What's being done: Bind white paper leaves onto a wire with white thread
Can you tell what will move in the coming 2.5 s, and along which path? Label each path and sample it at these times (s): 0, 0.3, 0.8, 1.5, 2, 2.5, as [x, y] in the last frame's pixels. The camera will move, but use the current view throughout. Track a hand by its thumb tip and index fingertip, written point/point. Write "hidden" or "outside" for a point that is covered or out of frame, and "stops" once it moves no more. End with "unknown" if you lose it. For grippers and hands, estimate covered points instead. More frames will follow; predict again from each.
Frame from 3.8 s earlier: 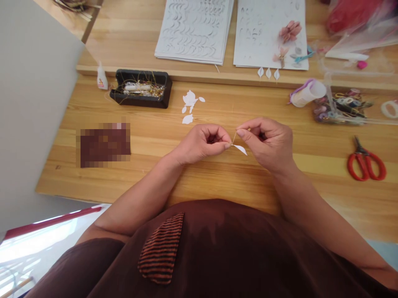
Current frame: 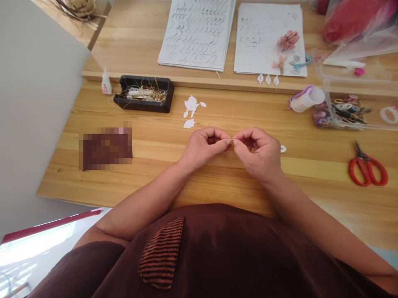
white paper leaf on thin wire: [233, 141] [232, 139] [237, 137] [239, 137] [238, 134] [231, 136]
left hand: [234, 142]/[228, 142] [233, 140]/[227, 140] [231, 136]/[225, 138] [234, 136]/[227, 138] [231, 133]/[226, 136] [223, 135]/[223, 136]
right hand: [234, 142]/[234, 142] [234, 141]/[234, 140] [245, 131]/[244, 131] [231, 141]/[241, 122] [224, 142]/[229, 141] [228, 151]/[226, 153]

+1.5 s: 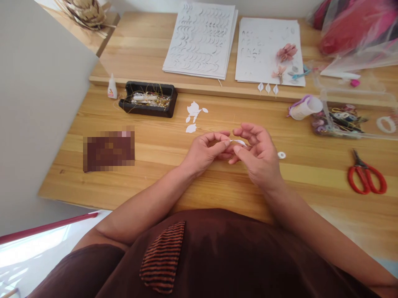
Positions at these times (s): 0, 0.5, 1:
thin pale yellow thread: [232, 142] [229, 144] [226, 148]
left hand: [235, 141]/[228, 144] [233, 139]/[227, 142] [225, 140]/[225, 142]
right hand: [232, 147]/[242, 128] [226, 147]/[230, 146] [229, 157]/[227, 158]

